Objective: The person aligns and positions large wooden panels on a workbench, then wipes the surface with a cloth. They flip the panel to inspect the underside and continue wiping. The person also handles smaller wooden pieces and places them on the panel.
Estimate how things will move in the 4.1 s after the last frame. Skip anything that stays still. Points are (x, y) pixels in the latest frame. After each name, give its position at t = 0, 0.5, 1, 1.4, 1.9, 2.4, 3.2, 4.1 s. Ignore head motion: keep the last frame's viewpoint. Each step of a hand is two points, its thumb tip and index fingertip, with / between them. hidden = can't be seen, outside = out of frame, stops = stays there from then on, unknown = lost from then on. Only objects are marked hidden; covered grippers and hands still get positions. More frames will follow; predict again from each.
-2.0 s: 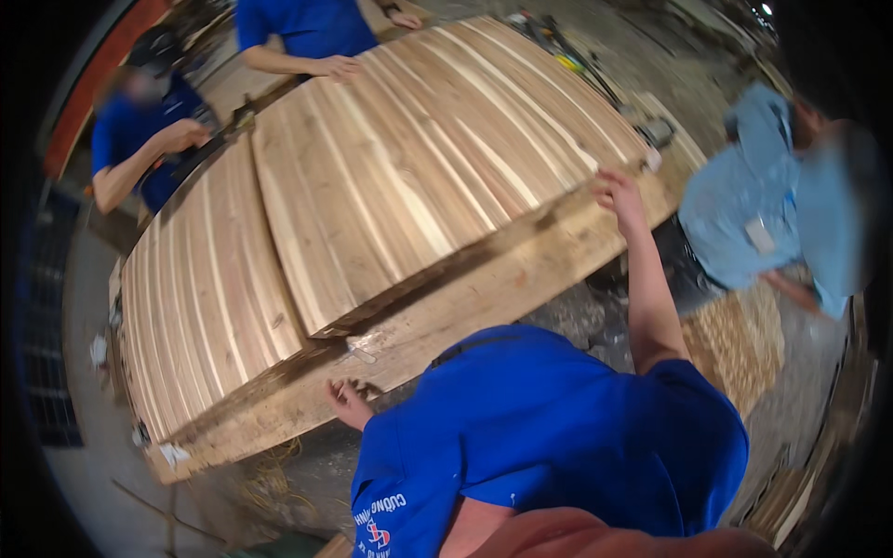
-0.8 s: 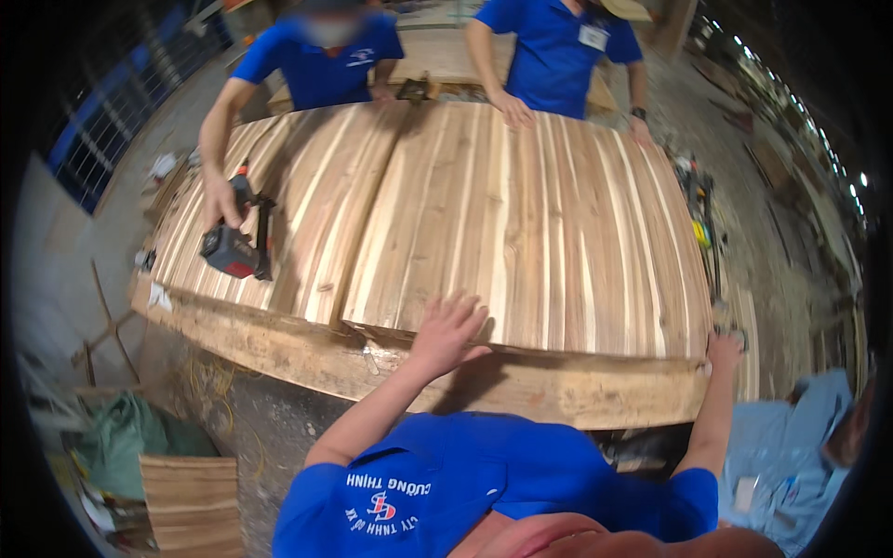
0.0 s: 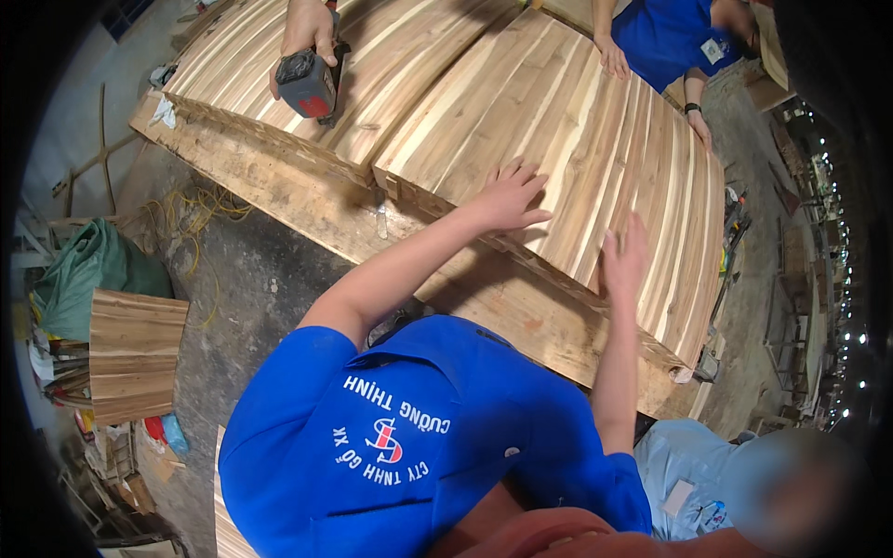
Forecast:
large striped wooden panel: (579, 174) (579, 160) (591, 147) (588, 158) (588, 146) (575, 162) (578, 172) (559, 158)
left hand: (546, 217)/(549, 177) (548, 209)/(550, 161) (548, 206)/(558, 162) (546, 212)/(555, 167) (543, 215)/(542, 183) (533, 215)/(532, 182) (536, 197)/(536, 163) (620, 241)/(624, 239)
right hand: (609, 230)/(631, 213) (607, 222)/(628, 215) (623, 223)/(623, 224) (626, 229)/(624, 229) (631, 234)/(618, 240) (619, 235)/(616, 235) (608, 232)/(618, 221) (621, 239)/(619, 219)

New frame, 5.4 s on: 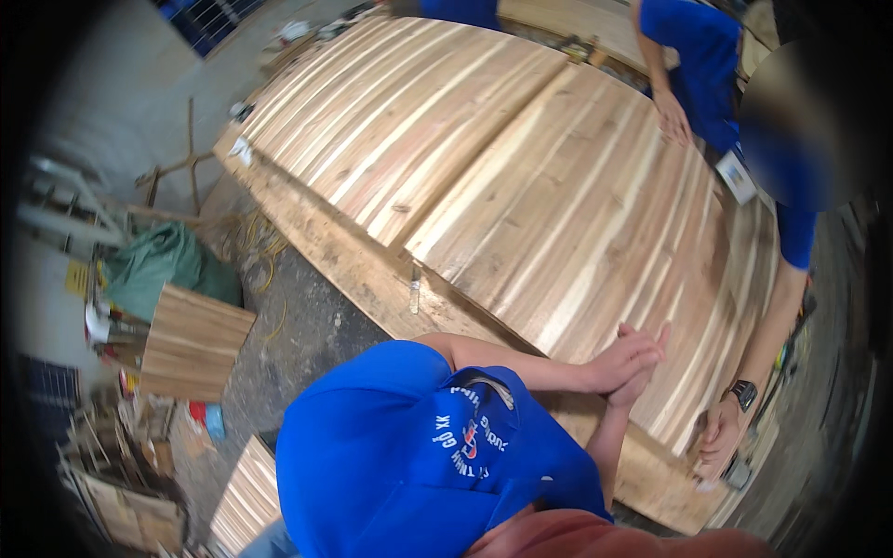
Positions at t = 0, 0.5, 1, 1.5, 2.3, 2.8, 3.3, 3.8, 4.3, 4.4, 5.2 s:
left hand: (657, 363)/(661, 355) (640, 361)/(642, 355) (630, 337)/(621, 333) (598, 373)/(582, 367) (588, 372)/(580, 358) (463, 345)/(446, 346) (464, 336)/(453, 337) (459, 327)/(455, 327) (480, 326)/(477, 322) (495, 306)/(494, 301) (519, 278)/(526, 244)
right hand: (650, 350)/(664, 325) (657, 351)/(661, 324) (657, 352)/(658, 337) (650, 350)/(641, 352) (652, 356)/(637, 354) (589, 437)/(579, 440) (579, 423)/(570, 426) (581, 421)/(575, 420) (571, 419)/(569, 419) (571, 419)/(569, 419) (797, 396)/(806, 392)

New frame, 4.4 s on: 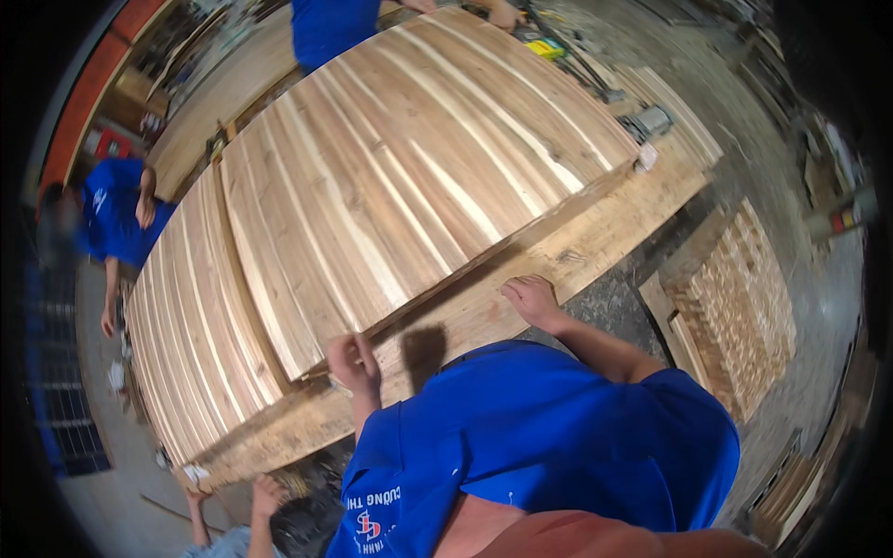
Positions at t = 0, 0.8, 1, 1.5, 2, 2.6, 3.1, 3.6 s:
left hand: (358, 337)/(355, 336) (349, 304)/(325, 287) (353, 300)/(328, 284) unknown
right hand: (504, 290)/(507, 291) (524, 37)/(526, 23) outside outside outside (374, 9)/(377, 10) (364, 13)/(364, 17) (380, 10)/(380, 12)

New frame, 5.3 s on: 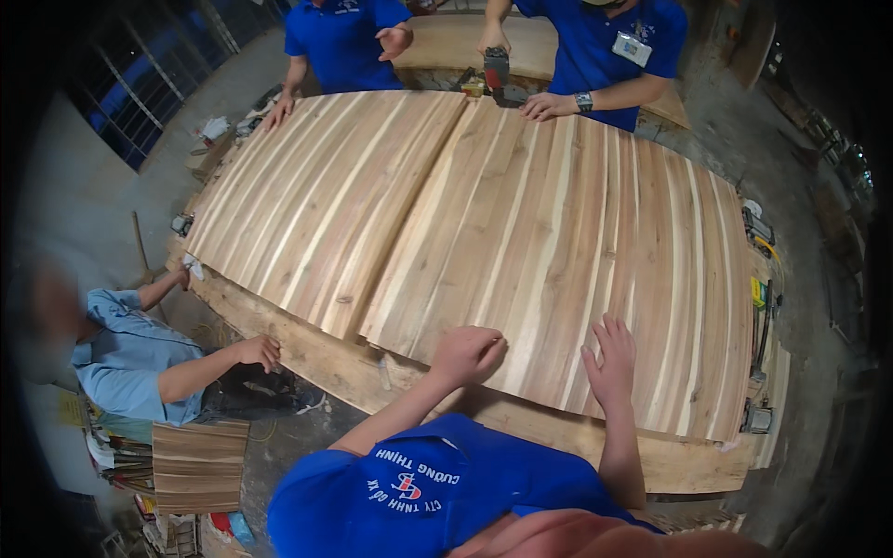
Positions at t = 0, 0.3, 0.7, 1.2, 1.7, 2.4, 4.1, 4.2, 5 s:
left hand: (501, 345)/(497, 341) (509, 342)/(504, 336) (505, 339)/(495, 339) (535, 465)/(522, 449) (492, 461)/(494, 447) (386, 468)/(381, 464) (289, 384)/(293, 376) (289, 378)/(289, 373) (288, 369)/(283, 371)
right hand: (584, 352)/(596, 328) (593, 349)/(601, 327) (596, 347)/(602, 327) (563, 437)/(558, 429) (508, 448)/(506, 440) (542, 440)/(555, 425) (537, 439)/(548, 428) stops

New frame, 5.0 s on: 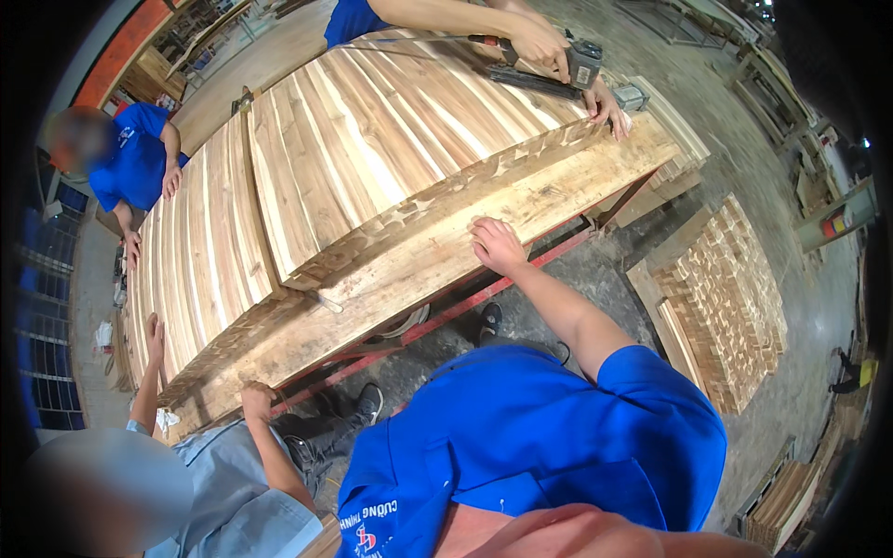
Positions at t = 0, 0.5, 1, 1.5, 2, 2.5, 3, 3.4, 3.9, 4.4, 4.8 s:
right hand: (475, 243)/(473, 229) (476, 242)/(473, 228) (476, 238)/(472, 227) (478, 239)/(472, 228) (478, 239)/(473, 229) (477, 238)/(473, 229) (477, 238)/(473, 228) (480, 238)/(474, 227) (482, 236)/(478, 225) (469, 231)/(463, 224) (434, 147)/(432, 129)

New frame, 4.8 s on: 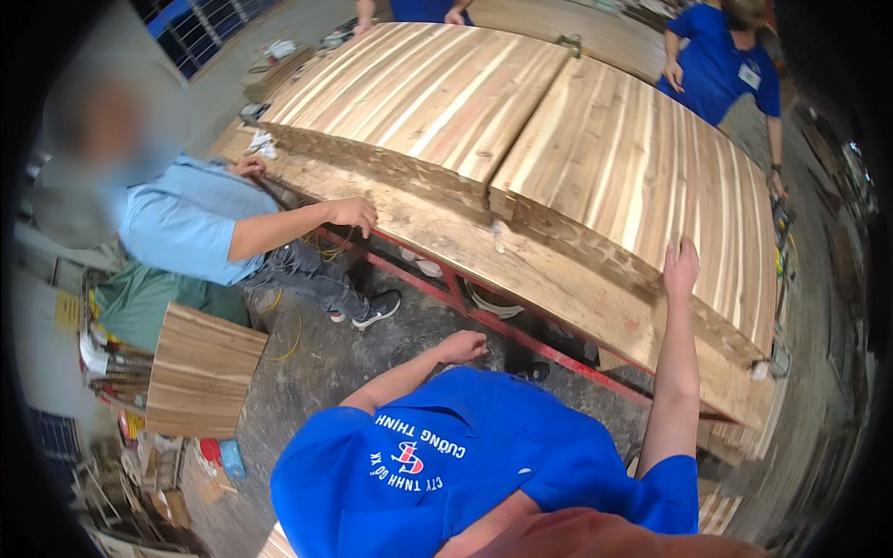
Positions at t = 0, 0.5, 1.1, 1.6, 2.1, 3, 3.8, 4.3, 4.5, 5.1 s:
left hand: (486, 353)/(485, 346) (633, 282)/(632, 279) (670, 253)/(667, 229) (667, 258)/(665, 232) (669, 258)/(668, 232) (670, 261)/(668, 232) (666, 257)/(661, 235) stops
right hand: (669, 246)/(679, 234) (670, 248)/(673, 240) (636, 238)/(646, 216) (631, 243)/(640, 221) (632, 243)/(639, 221) (637, 243)/(643, 222) (639, 249)/(641, 246) stops

